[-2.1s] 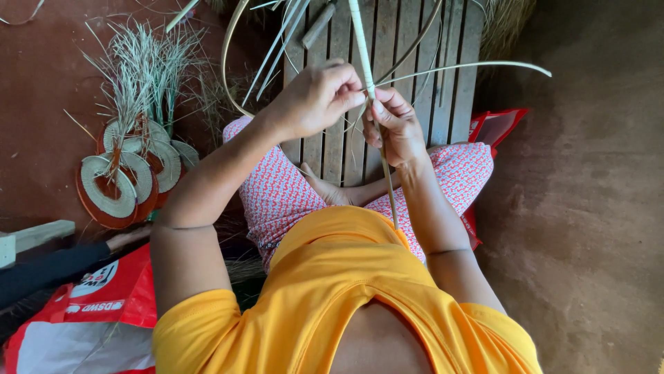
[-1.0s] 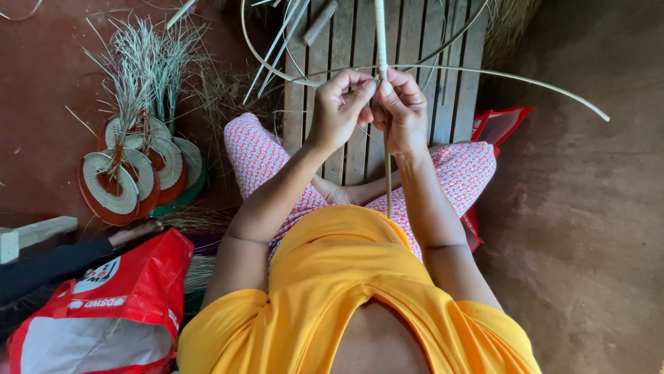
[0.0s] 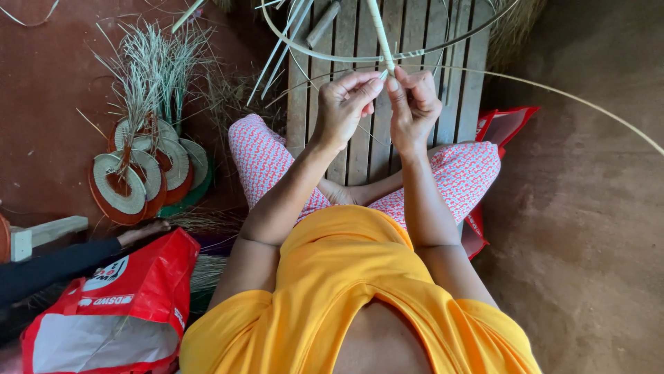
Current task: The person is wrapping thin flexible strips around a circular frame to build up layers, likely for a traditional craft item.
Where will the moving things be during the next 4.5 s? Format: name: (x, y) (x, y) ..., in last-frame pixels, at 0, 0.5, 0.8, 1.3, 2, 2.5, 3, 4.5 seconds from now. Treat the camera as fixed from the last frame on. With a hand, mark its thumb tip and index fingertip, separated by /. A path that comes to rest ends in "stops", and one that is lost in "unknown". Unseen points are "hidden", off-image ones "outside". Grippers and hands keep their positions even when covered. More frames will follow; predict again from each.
bamboo hoop frame with handle stick and crosspiece: (390, 65) (387, 57) (391, 54) (382, 52) (369, 41) (375, 38) (376, 37) (369, 50)
thin pale wrapping strip: (382, 76) (381, 66) (383, 63) (375, 60) (358, 48) (365, 46) (368, 50) (362, 58)
left hand: (379, 83)/(383, 77) (379, 74)/(382, 63) (384, 71)/(385, 59) (380, 62)/(380, 58) (359, 56)/(358, 46) (360, 57)/(358, 47) (370, 55)/(367, 48) (364, 60)/(368, 58)
right hand: (391, 81)/(394, 72) (389, 77)/(392, 66) (384, 78)/(394, 67) (373, 79)/(380, 75) (375, 72)/(362, 81) (380, 68)/(368, 77) (377, 70)/(381, 77) (365, 80)/(374, 60)

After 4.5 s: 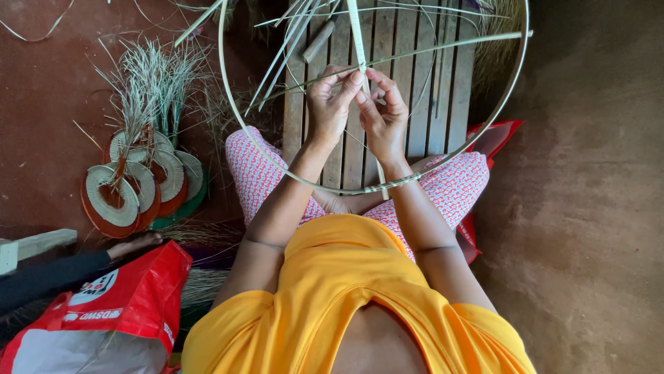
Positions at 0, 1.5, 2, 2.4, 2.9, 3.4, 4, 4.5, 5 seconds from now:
bamboo hoop frame with handle stick and crosspiece: (362, 65) (366, 61) (360, 54) (368, 48) (368, 54) (363, 58) (366, 47) (369, 53) (358, 52)
right hand: (359, 93)/(367, 75) (364, 96)/(375, 77) (370, 95)/(358, 104) (370, 90)/(370, 97) (363, 98)/(375, 76) (365, 96)/(371, 76) (372, 90)/(370, 96) (366, 96)/(377, 75) (367, 95)/(366, 83)

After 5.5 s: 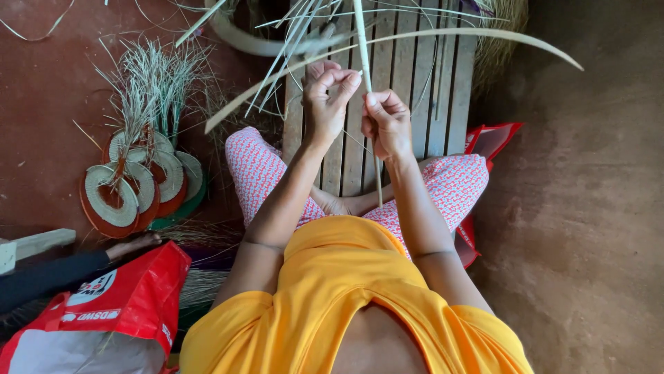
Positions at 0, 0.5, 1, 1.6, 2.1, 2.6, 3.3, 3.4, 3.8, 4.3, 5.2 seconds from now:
bamboo hoop frame with handle stick and crosspiece: (363, 44) (359, 49) (353, 53) (360, 40) (365, 45) (377, 47) (372, 51) (371, 50) (370, 53) (370, 41) (371, 55)
thin pale wrapping strip: (359, 73) (359, 77) (355, 78) (359, 74) (363, 78) (367, 79) (368, 84) (367, 84) (366, 84) (366, 80) (368, 88)
left hand: (356, 76)/(356, 76) (359, 79)/(358, 78) (355, 80)/(356, 79) (354, 77)/(354, 80) (362, 80)/(361, 82) (360, 83)/(362, 73) (365, 84)/(366, 88) (363, 84)/(366, 87) (368, 83)/(363, 91) (362, 81)/(360, 88) (369, 87)/(364, 94)
right hand: (371, 96)/(369, 102) (363, 102)/(370, 78) (362, 103)/(367, 79) (369, 97)/(364, 104) (363, 104)/(374, 74) (373, 99)/(381, 76) (370, 104)/(382, 89) (370, 104)/(380, 87) (373, 106)/(363, 110) (375, 100)/(368, 108) (368, 107)/(379, 87)

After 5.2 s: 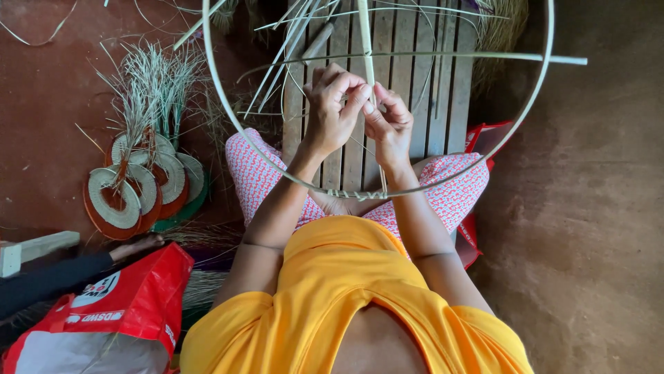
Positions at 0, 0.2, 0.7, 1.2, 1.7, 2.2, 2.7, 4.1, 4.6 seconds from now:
bamboo hoop frame with handle stick and crosspiece: (368, 54) (360, 45) (366, 37) (361, 39) (370, 34) (368, 40) (374, 35) (355, 25) (368, 24)
right hand: (366, 106)/(377, 86) (375, 106)/(360, 100) (367, 102)/(369, 107) (372, 103)/(356, 111) (368, 104)/(371, 103) (373, 104)/(366, 112) (367, 104)/(374, 103) (373, 105)/(358, 112) (365, 105)/(372, 108)

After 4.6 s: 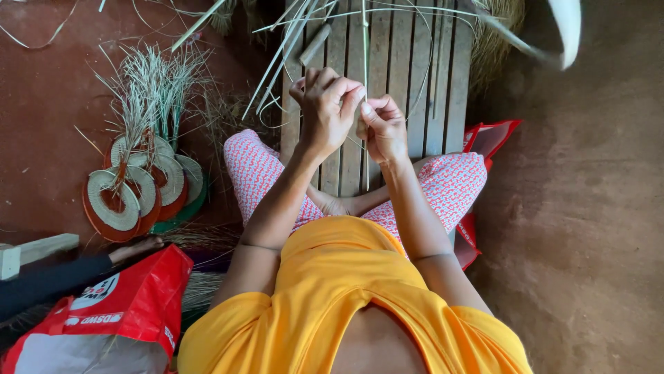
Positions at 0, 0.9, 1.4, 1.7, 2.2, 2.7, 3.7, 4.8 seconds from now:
bamboo hoop frame with handle stick and crosspiece: (365, 25) (363, 25) (353, 25) (396, 11) (418, 14) (420, 17) (436, 22) (450, 45)
thin pale wrapping strip: (361, 88) (360, 90) (357, 90) (339, 97) (284, 98) (320, 58) (300, 91) (303, 79)
left hand: (361, 88)/(358, 94) (362, 89)/(357, 92) (357, 91)/(355, 92) (321, 106)/(320, 106) (186, 127)/(183, 125) (353, 163)/(356, 138) (375, 126)/(365, 119) (382, 133)/(373, 137)
right hand: (363, 105)/(370, 108) (362, 106)/(369, 102) (370, 101)/(362, 103) (387, 89)/(387, 90) (396, 80)/(404, 71) (397, 88)/(405, 79) (394, 109)/(397, 93) (409, 103)/(401, 103)

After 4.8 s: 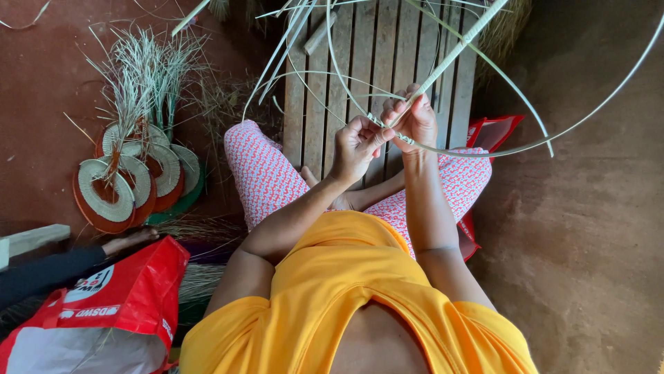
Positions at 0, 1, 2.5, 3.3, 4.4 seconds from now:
bamboo hoop frame with handle stick and crosspiece: (465, 42) (392, 71) (391, 73) (370, 61) (424, 19)
thin pale wrapping strip: (311, 73) (307, 116) (308, 117) (364, 97) (331, 110)
left hand: (391, 130)/(381, 133) (372, 140)/(368, 147) (368, 143)/(365, 149) (365, 100)/(368, 98) (254, 143)/(249, 138)
right hand: (420, 100)/(411, 99) (380, 114)/(374, 119) (378, 116)/(372, 120) (377, 96)/(376, 102) (413, 80)/(408, 78)

